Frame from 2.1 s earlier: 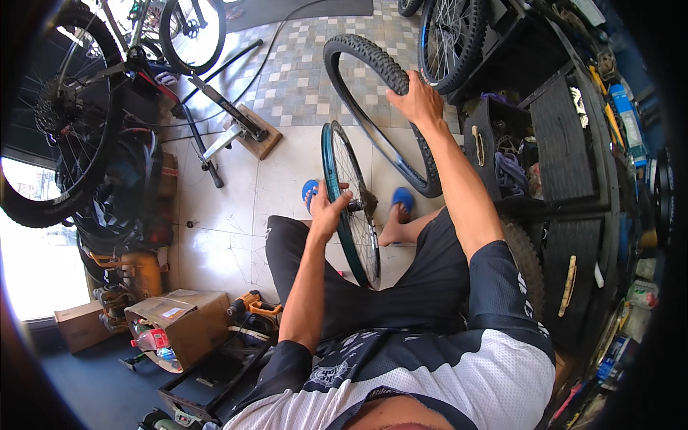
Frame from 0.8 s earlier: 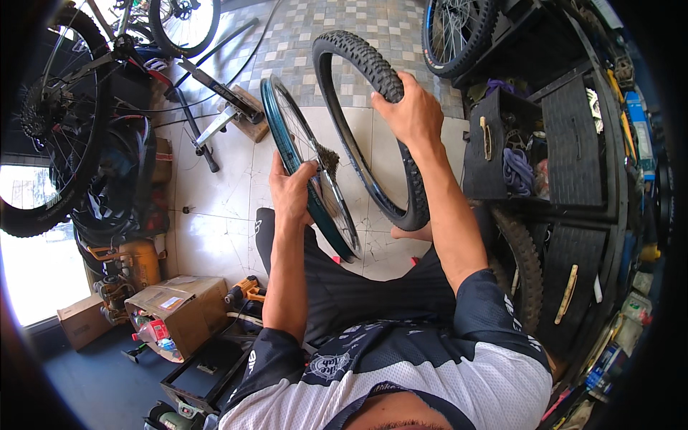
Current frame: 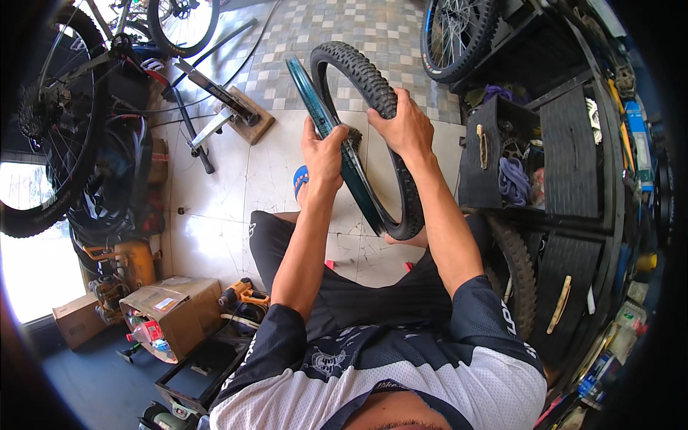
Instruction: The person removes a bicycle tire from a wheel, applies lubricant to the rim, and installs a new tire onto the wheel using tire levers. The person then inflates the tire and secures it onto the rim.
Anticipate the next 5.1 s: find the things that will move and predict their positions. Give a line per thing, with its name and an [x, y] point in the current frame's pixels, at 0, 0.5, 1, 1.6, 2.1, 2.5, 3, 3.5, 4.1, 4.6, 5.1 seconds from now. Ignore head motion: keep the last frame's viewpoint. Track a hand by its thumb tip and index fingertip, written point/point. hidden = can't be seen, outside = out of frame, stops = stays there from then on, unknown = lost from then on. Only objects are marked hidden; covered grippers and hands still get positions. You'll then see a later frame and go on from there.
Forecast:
spoked bicycle wheel with teal rim tape: [337, 146] [349, 149] [353, 146] [352, 148] [356, 151] stops
left hand: [345, 125]/[332, 113] [359, 121]/[344, 109] [363, 114]/[345, 102] [335, 107]/[349, 105] [340, 105]/[359, 109] [344, 106]/[363, 109] [355, 111]/[365, 104] [361, 120]/[363, 114] [364, 129]/[366, 119] [379, 137]/[374, 127] [390, 141]/[385, 128]
right hand: [371, 112]/[397, 92] [371, 114]/[399, 94] [370, 118]/[397, 96] [365, 123]/[391, 103] [363, 125]/[391, 102] [365, 121]/[392, 97] [391, 106]/[385, 114] [389, 104]/[379, 115] [372, 104]/[369, 116] [361, 102]/[381, 78] [371, 93]/[381, 75]

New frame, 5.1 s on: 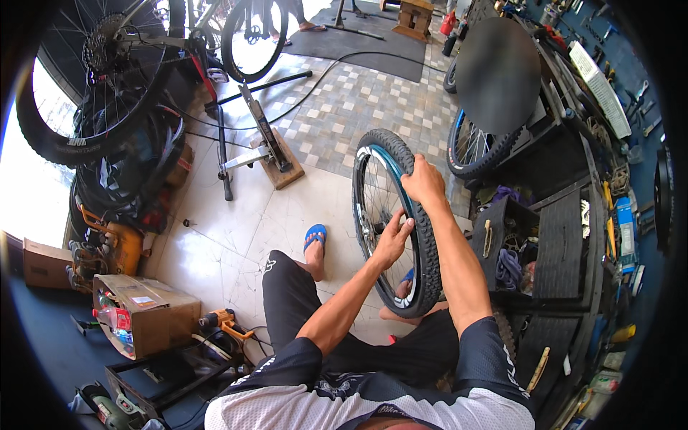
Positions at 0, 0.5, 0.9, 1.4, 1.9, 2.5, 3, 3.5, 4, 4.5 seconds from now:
black knobby bicycle tire: [397, 223] [396, 224] [394, 215] [398, 215] [399, 210] [397, 200] stops
spoked bicycle wheel with teal rim tape: [387, 226] [387, 225] [384, 218] [389, 219] [391, 216] [390, 207] stops
left hand: [415, 221]/[411, 209] [415, 232]/[410, 218] [397, 203]/[398, 195] [401, 212]/[405, 197] [412, 207]/[416, 195] [414, 193]/[415, 184] [415, 195]/[416, 196] [402, 180]/[407, 179] stops
right hand: [409, 176]/[420, 164] [401, 174]/[418, 159] [406, 207]/[433, 177] [416, 217]/[436, 190] [430, 213]/[442, 186] [446, 192]/[451, 183] [424, 194]/[444, 177] [418, 194]/[437, 181] [424, 200]/[442, 183] [444, 207]/[458, 181]

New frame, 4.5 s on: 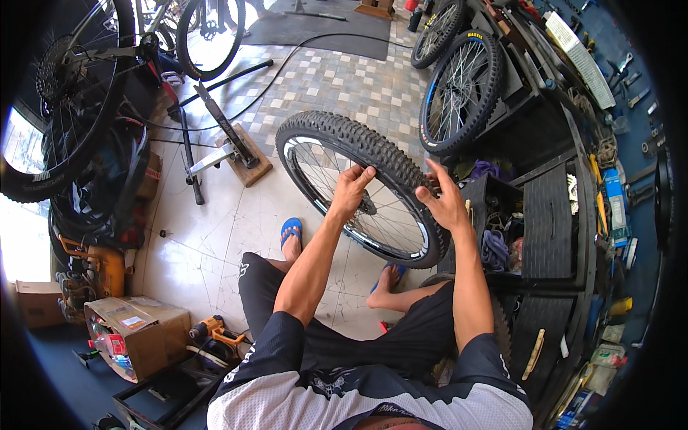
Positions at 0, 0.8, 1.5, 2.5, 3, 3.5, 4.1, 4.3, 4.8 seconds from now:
black knobby bicycle tire: [362, 189] [380, 153] [384, 156] [387, 158] [392, 155] [380, 140] [381, 141] [386, 137] [375, 128]
spoked bicycle wheel with teal rim tape: [360, 198] [362, 187] [366, 184] [366, 182] [368, 182] [358, 164] [356, 168] [362, 166] [353, 156]
left hand: [374, 166]/[378, 165] [331, 47]/[345, 83] [377, 48]/[362, 69] [358, 49]/[343, 88] [328, 16]/[324, 56] outside/[314, 35] [318, 1]/[312, 40] outside/[314, 29] outside/[319, 27]
right hand: [417, 193]/[431, 161] [465, 250]/[473, 221] [482, 241]/[478, 213] [466, 246]/[479, 200] [465, 238]/[461, 213] [434, 250]/[446, 220] [440, 244]/[442, 227] [429, 249]/[436, 229] [429, 241]/[428, 233]

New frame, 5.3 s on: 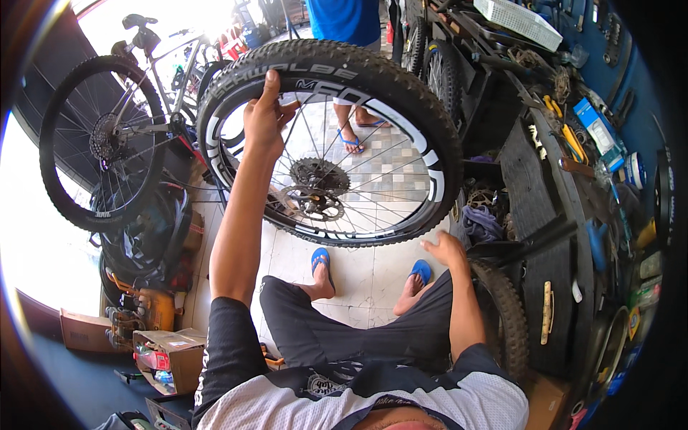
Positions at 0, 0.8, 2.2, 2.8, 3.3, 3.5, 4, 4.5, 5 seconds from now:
black knobby bicycle tire: [329, 143] [328, 134] [332, 81] [351, 81] [349, 73] [353, 84] [362, 136] [340, 150] [332, 161]
spoked bicycle wheel with teal rim tape: [321, 168] [322, 162] [339, 113] [332, 116] [316, 112] [324, 119] [339, 154] [316, 175] [320, 195]
left hand: [269, 72]/[278, 95] [301, 63]/[313, 81] [266, 211]/[285, 201] [273, 206]/[281, 197] [272, 210]/[279, 194] [247, 208]/[247, 202] [467, 284]/[491, 244] [607, 264]/[615, 248] [613, 272]/[624, 258]
right hand: [419, 242]/[433, 235] [352, 202]/[365, 186] [342, 167]/[353, 161] [330, 168]/[352, 157] [333, 179]/[353, 174] [331, 185]/[347, 178] [340, 210]/[356, 201] [339, 219]/[350, 205] [341, 232]/[350, 214]

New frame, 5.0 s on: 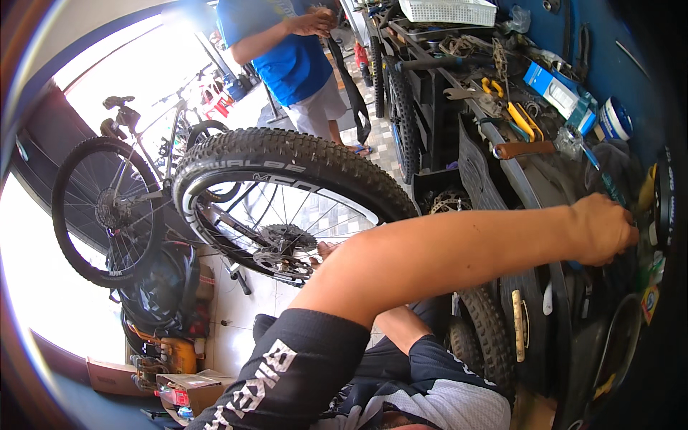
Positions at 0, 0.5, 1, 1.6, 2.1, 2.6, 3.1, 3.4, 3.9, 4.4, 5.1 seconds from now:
black knobby bicycle tire: [292, 204] [304, 204] [304, 209] [305, 199] [300, 162] [286, 169] [307, 231] [311, 244] [336, 245] [344, 269] [334, 270]
spoked bicycle wheel with teal rim tape: [286, 236] [297, 226] [299, 231] [299, 222] [294, 187] [286, 192] [298, 246] [314, 255] [341, 254] [349, 274] [341, 274]
white cigarette: hidden [474, 84] hidden hidden [203, 266] hidden hidden hidden hidden hidden hidden
left hand: [605, 265]/[619, 243] [571, 103]/[570, 85] [352, 6]/outside [269, 68]/[257, 38] [222, 251]/[221, 250] [275, 219]/[246, 191] [302, 190]/[305, 175] [304, 211]/[306, 219] [311, 224]/[313, 230] [326, 228]/[326, 236] [330, 234]/[332, 243]
right hand: [310, 267]/[317, 250] [313, 251]/[320, 237] [314, 257]/[327, 252] [317, 252]/[328, 245] [317, 220]/[325, 213] [306, 227]/[317, 212] [322, 246]/[325, 244] [333, 252]/[336, 250] [355, 256]/[350, 243] [452, 338]/[471, 319] unknown

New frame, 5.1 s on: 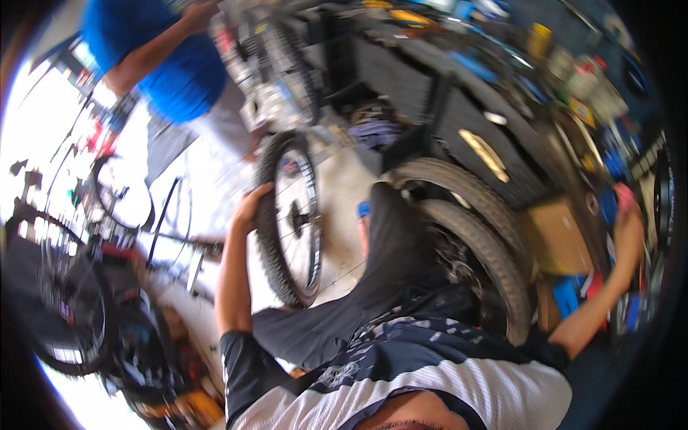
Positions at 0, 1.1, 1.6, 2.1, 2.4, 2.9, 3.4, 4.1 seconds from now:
black knobby bicycle tire: [288, 218] [280, 224] [285, 224] [286, 225] [279, 225] [272, 213] [277, 220] [280, 223]
spoked bicycle wheel with teal rim tape: [297, 219] [290, 221] [294, 222] [299, 223] [291, 223] [285, 212] [289, 219] [291, 224]
pink-red tire lever: [623, 200] [283, 202] [290, 175] [301, 167] [296, 171] [275, 182] [283, 210] [276, 204]
left hand: [268, 184]/[273, 195] [264, 218]/[273, 223] [273, 232]/[280, 235] [281, 240]/[283, 240] [277, 248]/[278, 243] [257, 261]/[281, 257] [261, 215]/[271, 217] [269, 212]/[277, 217]
right hand: [625, 204]/[625, 191] [289, 201]/[292, 197] [296, 175]/[301, 179] [300, 173]/[307, 171] [287, 179]/[290, 176] [272, 194]/[267, 183] [279, 217]/[278, 201] [280, 203]/[283, 204]

